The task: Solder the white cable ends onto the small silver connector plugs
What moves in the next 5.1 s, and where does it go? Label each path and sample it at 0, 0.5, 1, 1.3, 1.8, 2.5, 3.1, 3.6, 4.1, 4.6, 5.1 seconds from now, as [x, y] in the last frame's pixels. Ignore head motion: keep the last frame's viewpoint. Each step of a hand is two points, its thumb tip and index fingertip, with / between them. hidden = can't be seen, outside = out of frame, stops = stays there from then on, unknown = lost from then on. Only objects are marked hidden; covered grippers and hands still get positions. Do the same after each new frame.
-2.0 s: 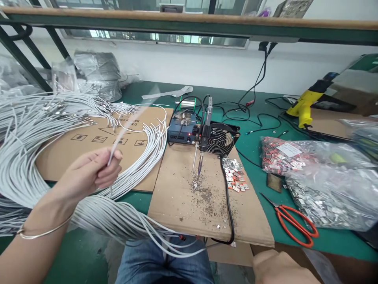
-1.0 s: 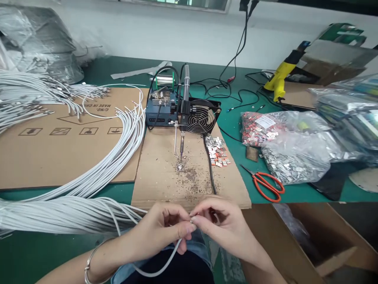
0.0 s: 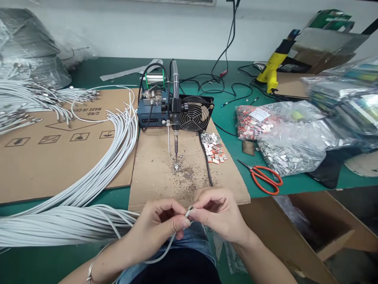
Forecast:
white cable: [167, 250] [184, 220] [165, 250] [189, 220] [160, 243] [183, 208] [163, 253] [163, 235] [156, 204] [157, 199] [158, 186]
small silver and orange connector plug: hidden hidden hidden hidden hidden hidden hidden hidden hidden [203, 162] [179, 160]
left hand: [196, 220]/[186, 231] [188, 223]/[186, 233] [195, 221]/[183, 229] [187, 223]/[189, 230] [181, 210]/[182, 218] [189, 210]/[185, 217] [192, 218]/[188, 233] [173, 201]/[171, 203] [174, 179]/[171, 183] [173, 176]/[171, 179] [173, 164]/[173, 166]
right hand: [188, 214]/[193, 218] [185, 222]/[188, 218] [188, 216]/[193, 224] [188, 222]/[202, 222] [182, 209]/[184, 205] [189, 203]/[194, 213] [183, 218]/[191, 222] [208, 166]/[207, 168] [217, 153]/[213, 158] [203, 164]/[202, 166] [177, 163]/[177, 160]

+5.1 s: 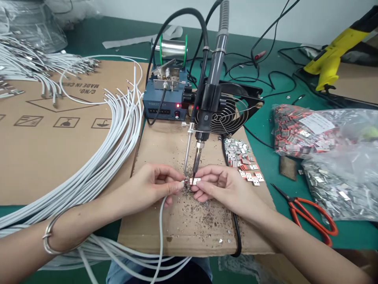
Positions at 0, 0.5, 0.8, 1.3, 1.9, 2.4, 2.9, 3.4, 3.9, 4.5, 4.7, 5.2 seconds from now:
left hand: [186, 188]/[186, 190] [187, 190]/[188, 195] [187, 190]/[188, 195] [188, 190]/[188, 195] [188, 189]/[187, 195] [188, 190]/[186, 196] [188, 190]/[187, 194] [190, 189]/[188, 193] [190, 189]/[188, 194] [189, 189]/[186, 193] [190, 190]/[187, 195] [188, 190]/[188, 197]

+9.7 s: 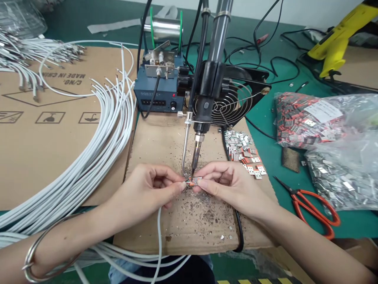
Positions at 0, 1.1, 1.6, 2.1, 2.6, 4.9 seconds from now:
left hand: [188, 188]/[188, 193] [186, 187]/[187, 193] [186, 187]/[188, 192] [186, 188]/[189, 192] [186, 188]/[188, 192] outside/[28, 177]
right hand: [194, 185]/[193, 183] [192, 187]/[193, 183] [193, 185]/[192, 183] [194, 188]/[194, 183] [194, 186]/[194, 183] outside

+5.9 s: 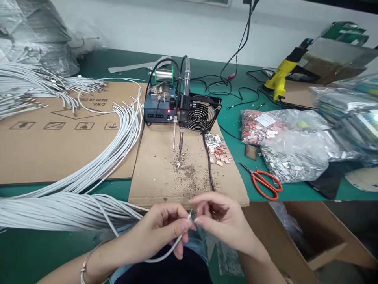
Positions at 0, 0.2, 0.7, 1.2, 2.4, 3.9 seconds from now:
white cable: [171, 250] [188, 222] [183, 218] [176, 229] [183, 207] [179, 202]
left hand: [198, 222]/[187, 234] [198, 225]/[189, 237] [190, 218]/[185, 229] [195, 215]/[187, 222] [186, 208]/[187, 217] [186, 207]/[184, 209]
right hand: [191, 220]/[189, 214] [189, 213]/[197, 218] [184, 214]/[186, 217] [186, 206]/[190, 215] [186, 207]/[185, 208] [182, 200]/[187, 210]

